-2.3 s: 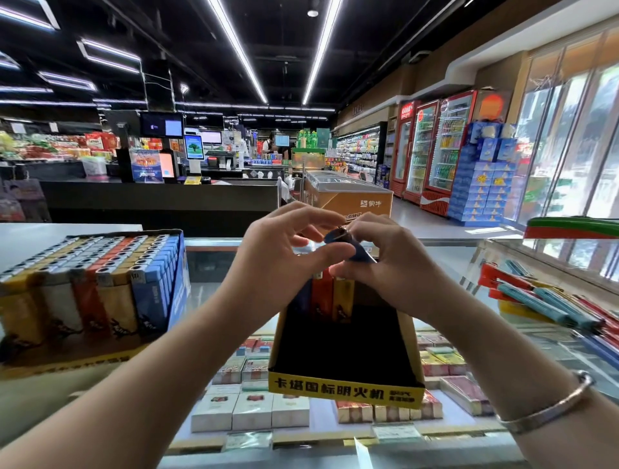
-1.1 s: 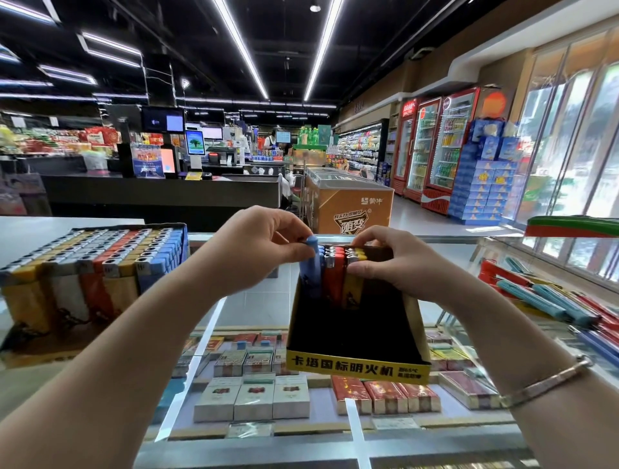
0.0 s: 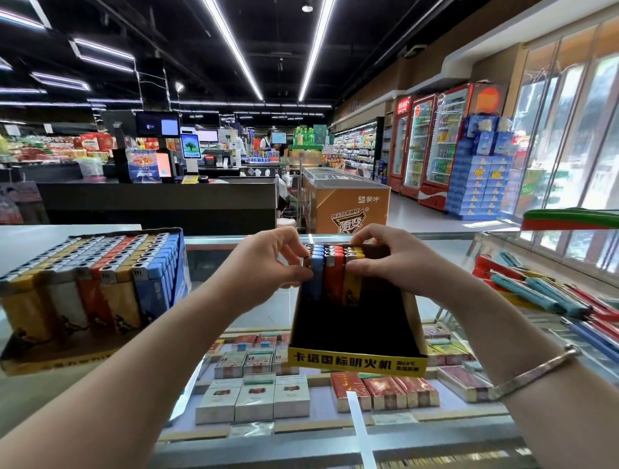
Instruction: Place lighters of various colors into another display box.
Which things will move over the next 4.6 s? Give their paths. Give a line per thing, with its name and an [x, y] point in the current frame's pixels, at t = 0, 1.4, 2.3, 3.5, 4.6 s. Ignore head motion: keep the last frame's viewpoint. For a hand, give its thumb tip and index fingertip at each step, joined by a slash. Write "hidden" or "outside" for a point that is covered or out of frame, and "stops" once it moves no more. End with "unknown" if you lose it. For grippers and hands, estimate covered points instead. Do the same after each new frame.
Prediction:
yellow and black cardboard display box: [356, 311] [436, 313] [438, 320] [419, 324] [419, 324]
blue lighter: [313, 275] [386, 277] stops
yellow lighter: hidden [523, 305] [523, 305] [420, 202] [417, 249]
teal lighter: [527, 293] [527, 293] [523, 285] [428, 225] [472, 215]
teal lighter: [559, 300] hidden hidden hidden [493, 223]
left hand: [312, 275]/[306, 263] [377, 288]/[390, 267] [377, 293]/[386, 270] [374, 260]/[367, 201] [391, 226]/[405, 214]
right hand: [341, 259]/[346, 244] [537, 257]/[531, 260] [542, 295]/[549, 302] [400, 188]/[394, 212] [449, 210]/[449, 226]

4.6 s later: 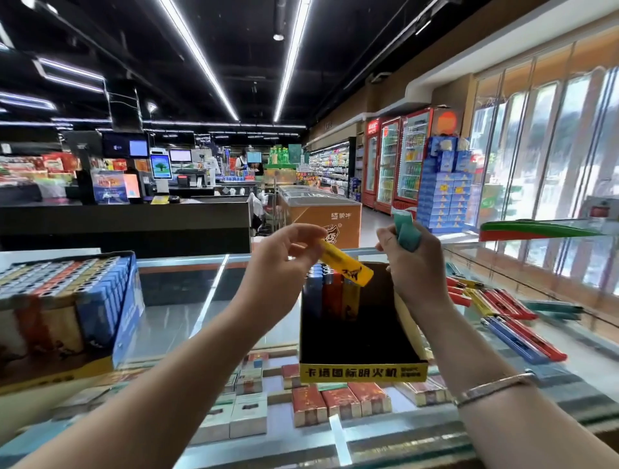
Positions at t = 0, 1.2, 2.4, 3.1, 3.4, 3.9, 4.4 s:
yellow and black cardboard display box: [360, 327] [360, 327] [360, 327] [361, 334] [352, 341] stops
yellow lighter: [345, 263] [355, 296] [350, 306] stops
teal lighter: [406, 230] [420, 232] [383, 250] [367, 256] [369, 275] [368, 285] [365, 291]
teal lighter: [411, 238] [429, 242] [410, 257] [406, 261] [400, 273] stops
left hand: [325, 243]/[334, 232] [359, 271]/[365, 260] [375, 277]/[375, 233] [366, 250]/[361, 222] [373, 267]/[375, 253] [371, 263]/[373, 264] [368, 264]/[368, 261]
right hand: [380, 227]/[382, 241] [397, 229]/[397, 247] [383, 235]/[386, 238] [377, 258]/[371, 267] [369, 263]/[364, 272] stops

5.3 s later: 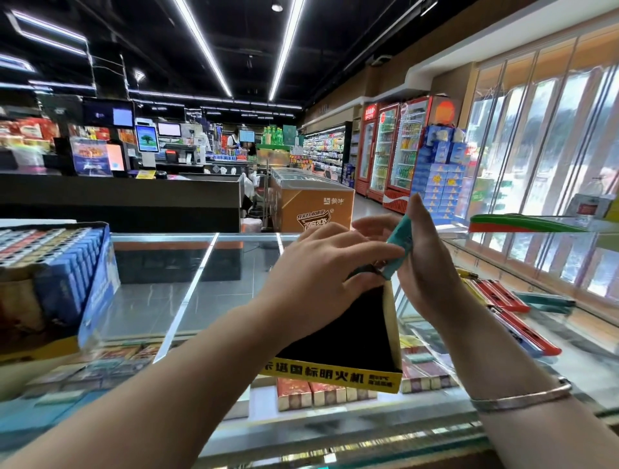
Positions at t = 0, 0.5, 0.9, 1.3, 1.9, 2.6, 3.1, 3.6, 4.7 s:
yellow and black cardboard display box: [340, 334] [336, 328] [339, 328] [339, 327] [335, 323] [359, 315] [369, 316] stops
teal lighter: [396, 247] [355, 249] [361, 271] [359, 282] [355, 275] [370, 279] stops
left hand: [383, 278]/[399, 245] [361, 242]/[358, 217] [365, 260]/[372, 243] [366, 253]/[370, 246] [356, 287]/[362, 229] [332, 285]/[318, 254] [342, 286]/[321, 251] [342, 284]/[321, 252] [341, 281]/[325, 249]
right hand: [412, 195]/[354, 231] [366, 247]/[353, 262] [356, 246]/[341, 261] [359, 243]/[342, 258] [367, 257]/[361, 256] [409, 241]/[398, 242] [494, 330]/[498, 318] [504, 298]/[511, 309] [457, 286]/[472, 284]

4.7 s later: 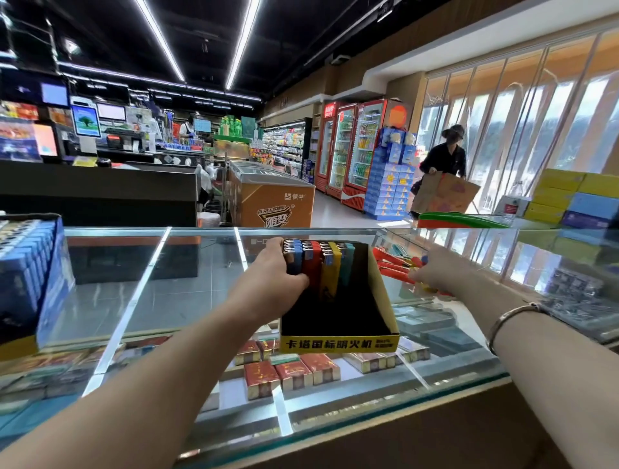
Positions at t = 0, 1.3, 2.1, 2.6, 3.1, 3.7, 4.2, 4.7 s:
yellow and black cardboard display box: [336, 302] [322, 301] [322, 301] [322, 303] [318, 304] stops
yellow lighter: hidden [341, 187] [314, 219] [308, 219] [321, 260] [313, 272] [313, 276] [315, 277]
red lighter: hidden [358, 195] [348, 222] [367, 236] [356, 241] stops
blue lighter: hidden [368, 181] [360, 208] [380, 221] [368, 225] stops
left hand: [309, 272]/[293, 242] [306, 255]/[285, 195] [319, 243]/[328, 224] [297, 225]/[300, 208] [321, 247]/[326, 231] [321, 254]/[331, 238] [319, 252]/[322, 241] [323, 261]/[316, 255]
right hand: [408, 275]/[421, 273] [325, 191]/[331, 161] [323, 200]/[334, 202] [356, 224]/[356, 216] [341, 231]/[341, 222] stops

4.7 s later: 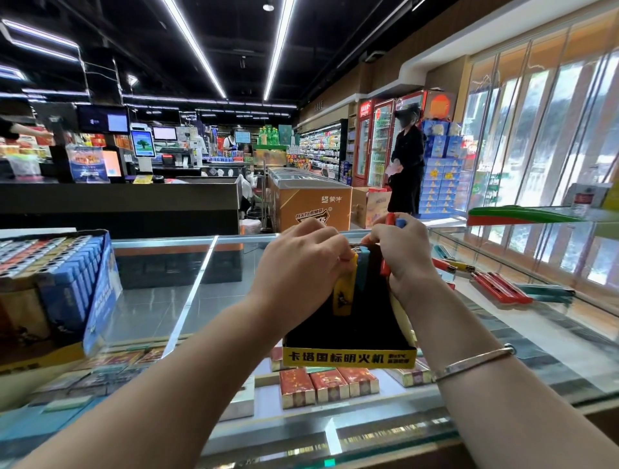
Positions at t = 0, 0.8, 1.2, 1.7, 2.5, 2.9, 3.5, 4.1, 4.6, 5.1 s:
red lighter: [388, 244] [403, 230] [364, 231] [347, 226] [312, 260] [318, 283] stops
blue lighter: [399, 226] [418, 230] [384, 232] [387, 232] [408, 223] [409, 223] [404, 225] [407, 226] [341, 240] [309, 232]
left hand: [353, 268]/[345, 262] [352, 269]/[355, 252] [372, 261]/[363, 223] [347, 236]/[345, 209] [329, 246]/[332, 242] [322, 274]/[324, 269] [331, 263]/[331, 252] [329, 246]/[331, 242] [349, 248]/[342, 232] [316, 242]/[329, 192]
right hand: [370, 234]/[371, 222] [411, 177]/[401, 200] [372, 170]/[359, 197] [369, 179]/[370, 207] [390, 204]/[383, 225] [389, 206]/[380, 225] [383, 211]/[375, 227] [439, 174]/[403, 208] [331, 211]/[328, 221] [345, 235]/[345, 249]

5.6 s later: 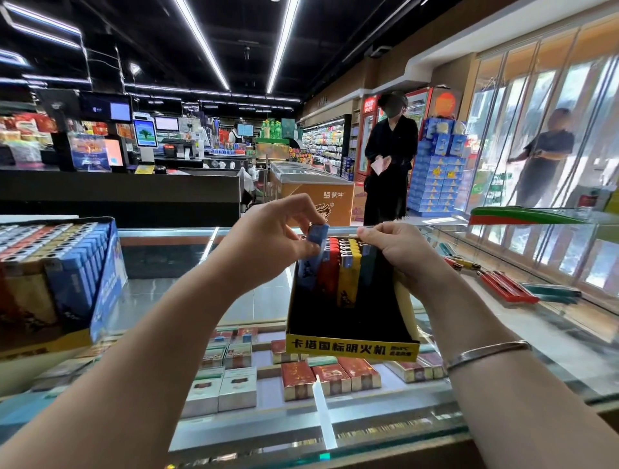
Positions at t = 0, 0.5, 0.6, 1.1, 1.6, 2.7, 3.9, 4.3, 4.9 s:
yellow and black cardboard display box: [351, 305] [350, 303] [350, 303] [350, 303] [350, 305] [349, 303] [365, 301] stops
blue lighter: [312, 255] [307, 268] [308, 269] [309, 272] [310, 280] [305, 273] [320, 270] stops
red lighter: hidden hidden hidden hidden hidden [448, 262] [419, 249] [419, 252] [419, 257]
left hand: [323, 250]/[329, 231] [307, 256]/[310, 250] [310, 256]/[311, 251] [311, 258]/[317, 250] [334, 250]/[317, 243] [313, 261]/[320, 249] [316, 290]/[311, 230] [314, 287]/[313, 233] [313, 288]/[314, 235]
right hand: [355, 227]/[356, 241] [356, 226]/[359, 241] [356, 225]/[358, 242] [355, 227]/[359, 243] [354, 226]/[356, 240] [356, 228]/[358, 244] [432, 247]/[428, 242] [406, 266]/[404, 270] [431, 265]/[422, 259]

